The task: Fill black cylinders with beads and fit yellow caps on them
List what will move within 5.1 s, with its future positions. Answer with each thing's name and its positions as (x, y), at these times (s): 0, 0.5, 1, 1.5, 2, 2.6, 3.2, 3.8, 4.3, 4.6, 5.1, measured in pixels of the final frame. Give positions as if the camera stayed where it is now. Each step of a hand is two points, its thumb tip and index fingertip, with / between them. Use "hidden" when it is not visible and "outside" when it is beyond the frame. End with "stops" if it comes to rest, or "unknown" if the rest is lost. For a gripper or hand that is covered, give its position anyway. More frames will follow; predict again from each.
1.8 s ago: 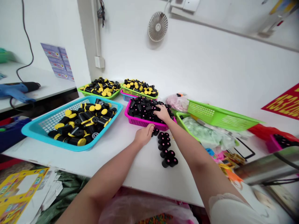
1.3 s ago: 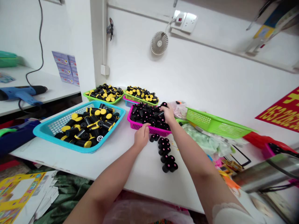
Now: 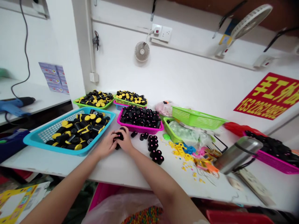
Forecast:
handful of black cylinders: (120, 136) (117, 137) (125, 130) (144, 140) (144, 138) (143, 138) hidden hidden hidden hidden hidden
left hand: (116, 141)/(119, 137) (124, 154)/(120, 144) (120, 145)/(120, 141) (139, 145)/(143, 139) (140, 145)/(141, 132) (136, 142)/(143, 133) (123, 135)/(122, 131) (129, 127)/(129, 123) (136, 133)/(138, 128) (138, 148)/(143, 136) (136, 147)/(136, 139)
right hand: (116, 139)/(115, 134) (113, 136)/(112, 133) (121, 136)/(122, 130) (146, 142)/(144, 139) (148, 133)/(147, 132) (147, 134)/(146, 135) (134, 134)/(133, 135) unknown

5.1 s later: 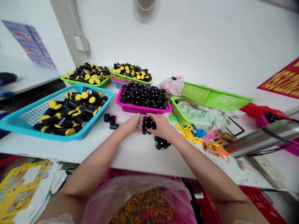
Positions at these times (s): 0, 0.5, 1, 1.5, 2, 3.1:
black cylinder with pink dot: (114, 126) (114, 126) (114, 126) (116, 130) (118, 134) (148, 144)
black cylinder with pink dot: (113, 119) (116, 125) (129, 120) (147, 136) hidden hidden
left hand: (139, 131)/(139, 122) (115, 130)/(121, 123) (130, 126)/(133, 115) (146, 143)/(150, 132) (120, 116)/(117, 113) (145, 150)/(148, 135)
right hand: (149, 129)/(147, 115) (126, 134)/(122, 127) (153, 128)/(149, 122) (154, 139)/(150, 135) (122, 141)/(116, 135) (154, 144)/(152, 133)

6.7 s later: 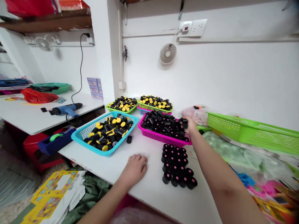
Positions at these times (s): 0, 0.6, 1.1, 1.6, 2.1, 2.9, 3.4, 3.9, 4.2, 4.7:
handful of black cylinders: (185, 123) (143, 145) (149, 144) (149, 143) (147, 144) (152, 148) (150, 147) (155, 147) stops
left hand: (145, 164)/(147, 163) (144, 165)/(145, 165) (139, 149)/(143, 140) (150, 154)/(148, 136) (146, 142)/(147, 138) (152, 139)/(151, 144) (148, 153)/(148, 144) (151, 154)/(152, 142) (151, 153)/(152, 142) (151, 153)/(154, 140)
right hand: (182, 115)/(182, 116) (141, 153)/(139, 143) (153, 149)/(148, 142) (156, 144)/(155, 141) (151, 139)/(148, 139) (158, 144)/(157, 144) (151, 151)/(152, 148) (158, 145)/(161, 149) (161, 145)/(161, 148) (163, 140)/(163, 144)

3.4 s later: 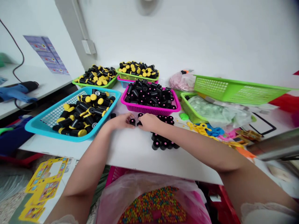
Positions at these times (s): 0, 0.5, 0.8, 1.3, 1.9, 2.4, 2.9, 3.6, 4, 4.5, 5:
black cylinder with pink dot: (113, 116) (113, 116) (113, 116) (113, 116) hidden hidden (134, 124) (139, 126) (139, 126) (139, 126) hidden
handful of black cylinders: (137, 121) (142, 120) (142, 120) (143, 120) (144, 121) (145, 121) (145, 121) (145, 121) (145, 121) (145, 121) hidden
handful of black cylinders: hidden hidden hidden hidden hidden hidden hidden hidden (157, 101) (173, 93) (146, 131)
left hand: (135, 127)/(134, 119) (139, 127)/(138, 116) (139, 127)/(139, 116) (139, 126)/(141, 114) (130, 118)/(133, 109) (120, 123)/(119, 120) (136, 127)/(133, 123) (139, 129)/(135, 120) (139, 128)/(135, 122) (135, 124)/(130, 120) (139, 129)/(141, 124)
right hand: (138, 125)/(140, 121) (145, 117)/(148, 121) (148, 117)/(148, 120) (150, 112)/(151, 115) (147, 118)/(147, 118) (146, 123)/(144, 121) (166, 102)/(166, 97) (152, 107)/(155, 98) (154, 107)/(154, 104) (170, 84)/(169, 89) (141, 132)/(137, 128)

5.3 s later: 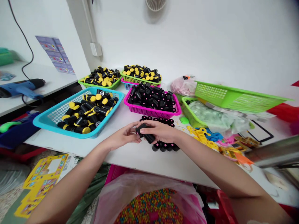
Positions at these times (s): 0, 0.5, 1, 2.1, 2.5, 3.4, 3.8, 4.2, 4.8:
handful of black cylinders: (146, 132) (161, 122) (163, 131) (172, 143) (159, 145) (149, 145) (152, 145) stops
left hand: (141, 137)/(144, 125) (140, 138)/(139, 120) (160, 133)/(157, 121) (168, 156)/(187, 151) (161, 163)/(172, 150) (139, 147)/(139, 132) (137, 147)/(134, 132) (142, 177)/(146, 174) (115, 154)/(117, 143)
right hand: (141, 131)/(137, 129) (159, 112)/(157, 113) (165, 123)/(157, 121) (190, 135)/(174, 136) (166, 143)/(164, 128) (145, 149)/(144, 141) (182, 153)/(179, 143) outside (196, 218)/(186, 209)

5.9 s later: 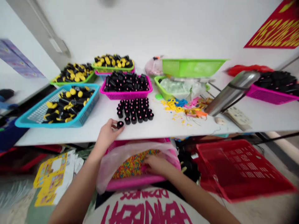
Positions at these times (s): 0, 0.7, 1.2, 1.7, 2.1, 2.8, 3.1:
black cylinder with pink dot: (120, 125) (137, 168) (137, 166) (129, 163) (131, 169) (130, 169) (133, 170)
pinch of colorful beads: hidden hidden hidden hidden (140, 169) (132, 167) (134, 168)
left hand: (125, 128)/(119, 125) (138, 172)/(139, 165) (136, 170)/(140, 163) (130, 167)/(132, 159) (131, 173)/(135, 168) (132, 176)/(134, 170) (132, 175)/(136, 166)
right hand: (147, 169)/(145, 168) (152, 158)/(150, 161) (147, 165)/(144, 167) (143, 171)/(136, 175) (142, 171)/(136, 170) (135, 175)/(132, 173) (139, 173)/(133, 172)

